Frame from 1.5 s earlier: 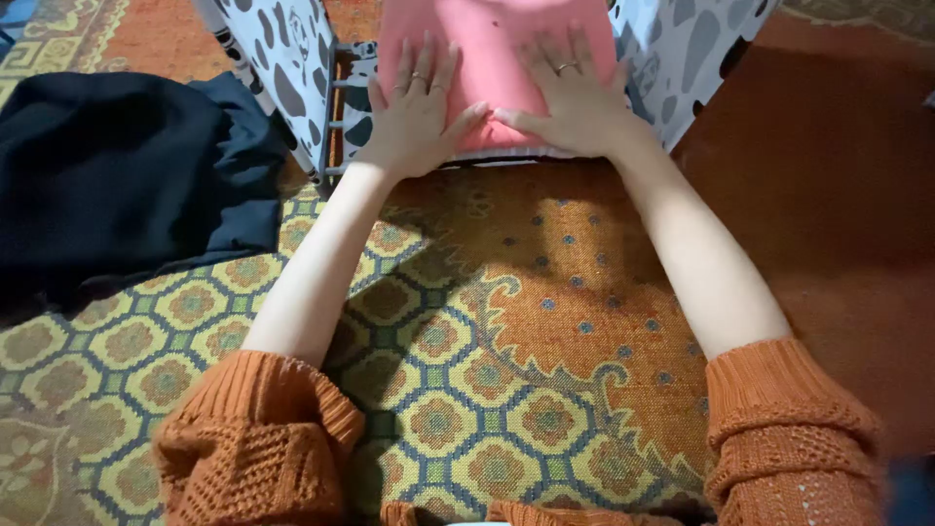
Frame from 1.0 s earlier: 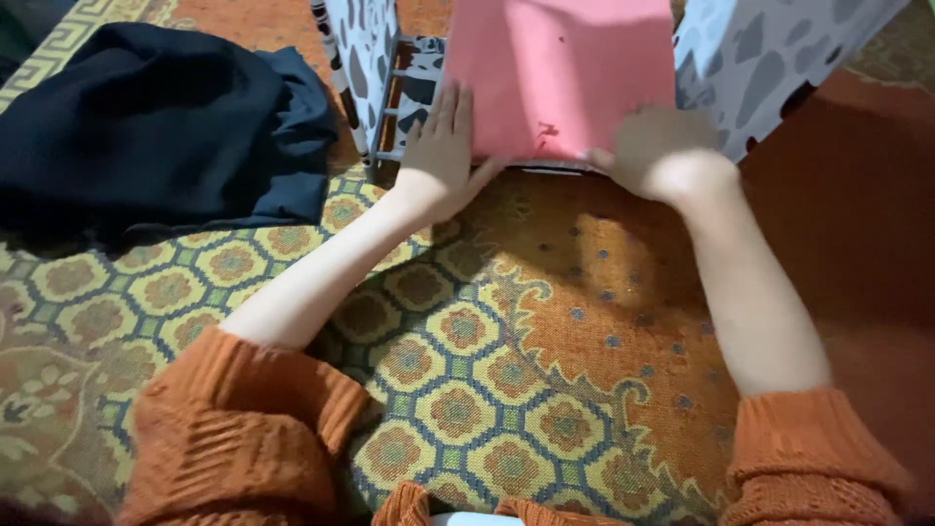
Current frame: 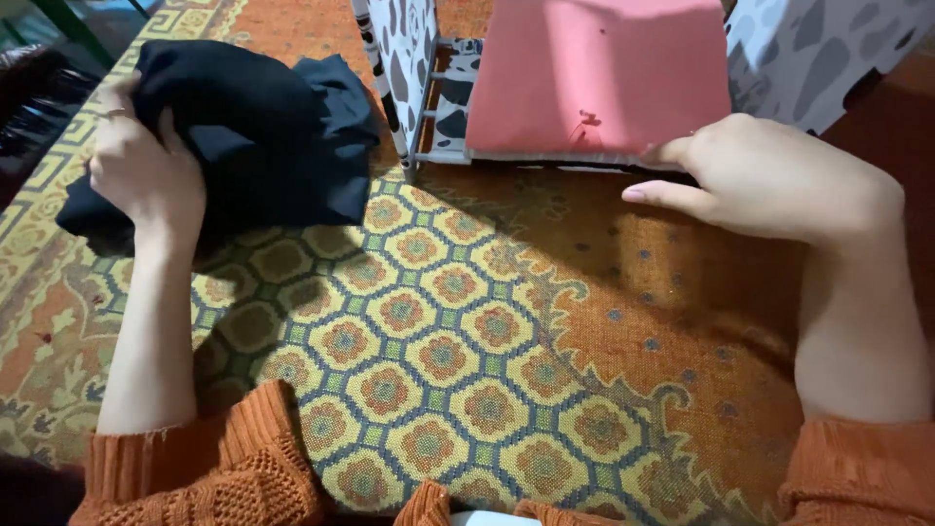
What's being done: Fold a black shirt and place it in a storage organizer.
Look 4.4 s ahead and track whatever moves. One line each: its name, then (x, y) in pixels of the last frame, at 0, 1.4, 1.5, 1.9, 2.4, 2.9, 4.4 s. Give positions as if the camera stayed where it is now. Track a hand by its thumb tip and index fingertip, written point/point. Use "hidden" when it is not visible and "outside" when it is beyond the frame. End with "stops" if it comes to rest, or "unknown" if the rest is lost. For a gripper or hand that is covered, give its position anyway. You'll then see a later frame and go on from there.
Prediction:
black button-up shirt: (329, 143) (403, 202) (407, 208) (388, 250) (475, 273) (548, 277) (434, 223)
bundled black garment: (212, 139) (272, 199) (272, 199) (231, 173) (227, 145) (253, 166) (253, 166)
left hand: (150, 126)/(129, 87) (438, 257)/(439, 243) (436, 247)/(437, 250) (341, 186)/(330, 165) (323, 170)/(311, 137) (358, 182)/(349, 154) (178, 183)/(195, 134)
right hand: (634, 199)/(677, 181) (457, 270)/(436, 227) (472, 256)/(442, 235) (487, 287)/(458, 278) (698, 292)/(642, 285) (777, 241)/(764, 205) (658, 242)/(652, 200)

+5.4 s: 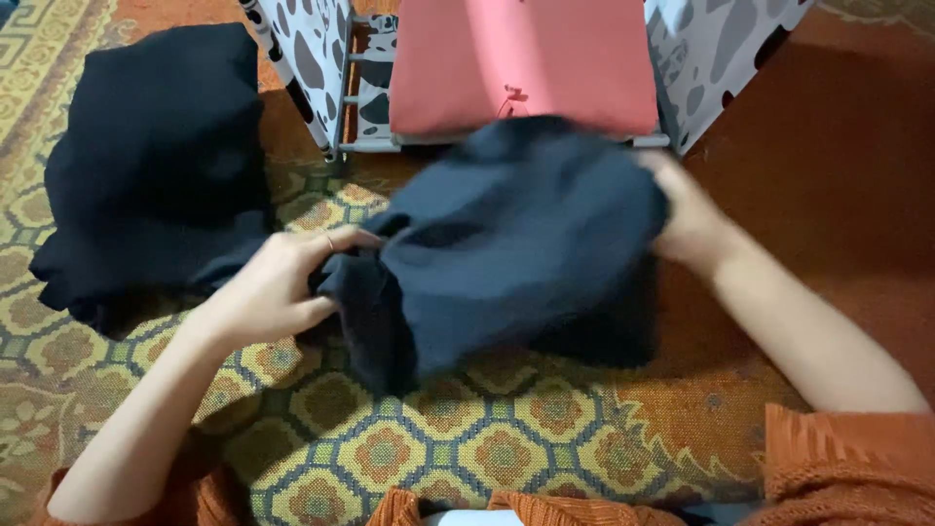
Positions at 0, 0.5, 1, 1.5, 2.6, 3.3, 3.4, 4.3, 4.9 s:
black button-up shirt: (497, 256) (530, 345) (472, 289) (469, 292) (462, 281) (456, 297) (452, 304) (472, 308) (477, 312)
left hand: (336, 301)/(373, 237) (279, 251)/(293, 245) (92, 206)/(108, 192) (49, 149)/(49, 143) (347, 229)/(315, 170) (227, 430)/(223, 432) (220, 499)/(240, 490) (313, 434)/(314, 423) (249, 172)/(241, 149)
right hand: (607, 224)/(605, 169) (791, 222)/(747, 170) (760, 136)/(762, 124) (819, 130)/(841, 100) (779, 271)/(770, 224) (567, 342)/(530, 293) (575, 353)/(549, 328) (890, 414)/(837, 378) (615, 205)/(642, 158)

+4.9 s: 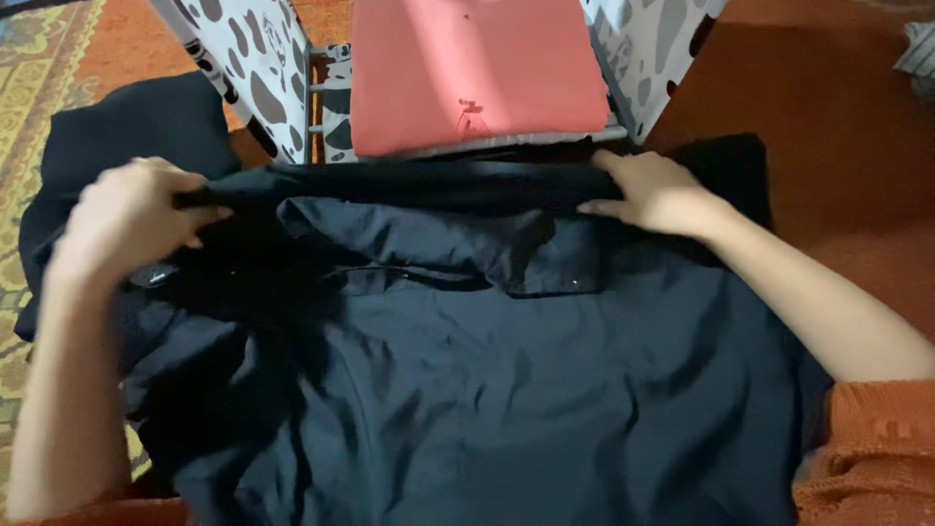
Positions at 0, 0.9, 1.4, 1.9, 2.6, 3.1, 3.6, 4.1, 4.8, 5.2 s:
black button-up shirt: (453, 329) (445, 284) (449, 268) (461, 266) (456, 262) (447, 270) stops
left hand: (213, 213)/(204, 191) (308, 196)/(239, 128) (296, 183)/(237, 124) (315, 221)/(295, 179) (354, 295)/(359, 234) (295, 290)/(290, 228) (298, 294)/(292, 235) (299, 295)/(290, 235) (300, 289)/(292, 231) (303, 285)/(296, 227)
right hand: (582, 208)/(603, 160) (570, 155)/(577, 88) (566, 171)/(563, 106) (543, 226)/(529, 175) (570, 253)/(554, 200) (618, 242)/(597, 197) (615, 242)/(596, 194) (612, 241)/(594, 197) stops

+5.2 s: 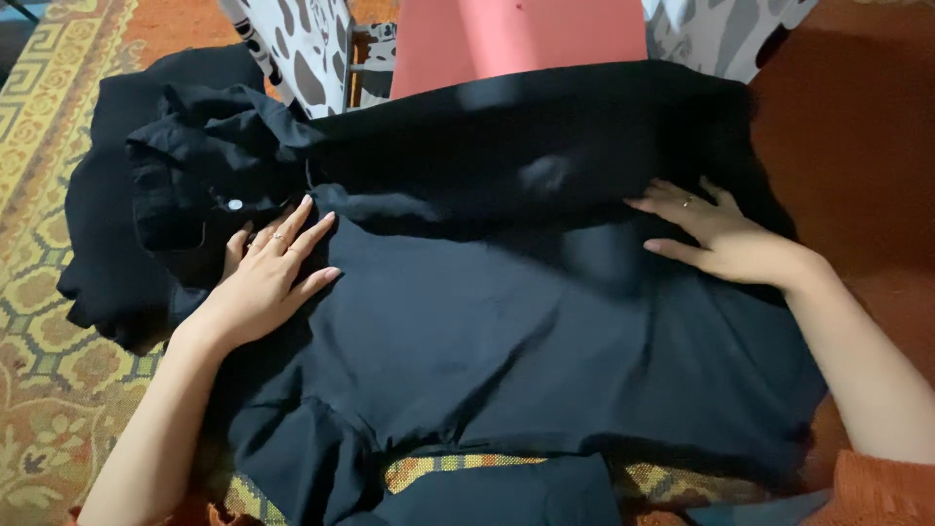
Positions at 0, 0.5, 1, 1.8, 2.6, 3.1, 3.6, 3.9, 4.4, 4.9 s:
black button-up shirt: (482, 270) (481, 269) (480, 268) (481, 268) (470, 268) (455, 244) (446, 236) (446, 238) (489, 250) (501, 265)
left hand: (332, 277)/(328, 217) (329, 279)/(326, 220) (332, 280)/(327, 217) (330, 282)/(325, 218) (308, 250)/(312, 215) (342, 264)/(348, 207) (294, 205)/(285, 201) (299, 207)/(294, 209) (337, 230)/(334, 212) (405, 293)/(410, 243)
right hand: (647, 248)/(631, 199) (646, 251)/(630, 204) (654, 257)/(638, 203) (658, 238)/(648, 191) (737, 190)/(755, 181) (555, 303)/(529, 237) (546, 284)/(526, 225) (547, 286)/(527, 227) (633, 250)/(623, 201) (700, 244)/(683, 185)

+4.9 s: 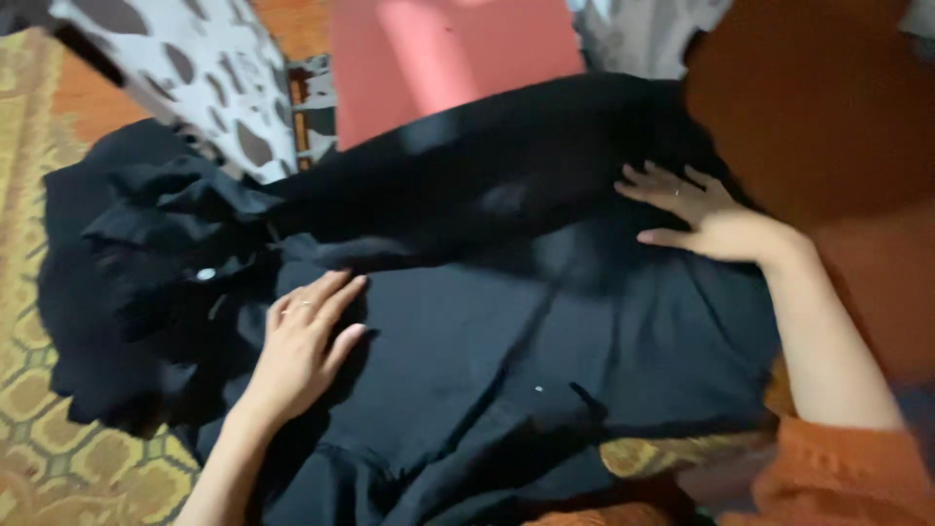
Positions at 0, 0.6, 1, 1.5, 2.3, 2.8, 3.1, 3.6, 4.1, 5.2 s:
black button-up shirt: (453, 292) (440, 297) (419, 304) (414, 308) (417, 292) (413, 302) (419, 303) (426, 304) (420, 305) (426, 311)
bundled black garment: (70, 270) (70, 270) (70, 270) (70, 270) (70, 270) (70, 270) (70, 270) (70, 270) (27, 290) outside
left hand: (362, 334)/(359, 284) (332, 336)/(318, 280) (283, 355)/(246, 289) (361, 371)/(359, 306) (282, 340)/(262, 274) (280, 317)/(275, 275) (394, 384)/(399, 319) (284, 370)/(269, 301) (15, 339)/(16, 357) (97, 299)/(130, 327)
right hand: (641, 245)/(619, 188) (717, 206)/(720, 161) (773, 194)/(794, 175) (505, 350)/(478, 290) (723, 193)/(732, 143) (577, 246)/(582, 188) (524, 321)/(497, 271) (591, 274)/(572, 219) (590, 278)/(564, 228) (589, 279)/(564, 228)

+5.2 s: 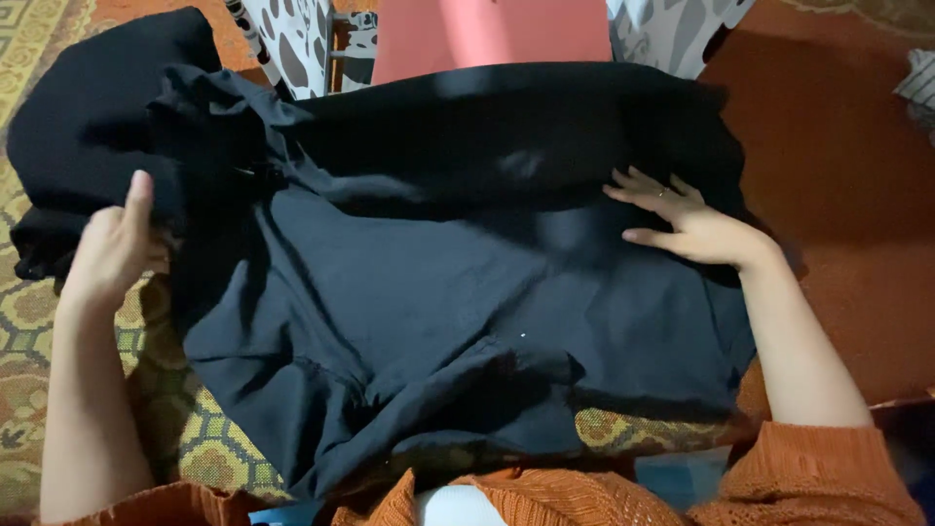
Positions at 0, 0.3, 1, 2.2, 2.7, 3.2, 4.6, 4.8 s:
black button-up shirt: (460, 251) (461, 250) (449, 249) (455, 250) (449, 249) (454, 247) (449, 226) (448, 226)
left hand: (142, 185)/(165, 223) (206, 243)/(191, 240) (113, 220)/(91, 237) (295, 246)/(262, 185) (252, 262)/(235, 205) (384, 402)/(420, 291) (229, 236)/(278, 233) (170, 207)/(248, 202)
right hand: (626, 241)/(607, 191) (623, 242)/(608, 192) (662, 218)/(667, 169) (618, 229)/(614, 174) (620, 228)/(614, 176) (615, 216)/(610, 181) (597, 432)/(576, 359) (618, 411)/(595, 369)

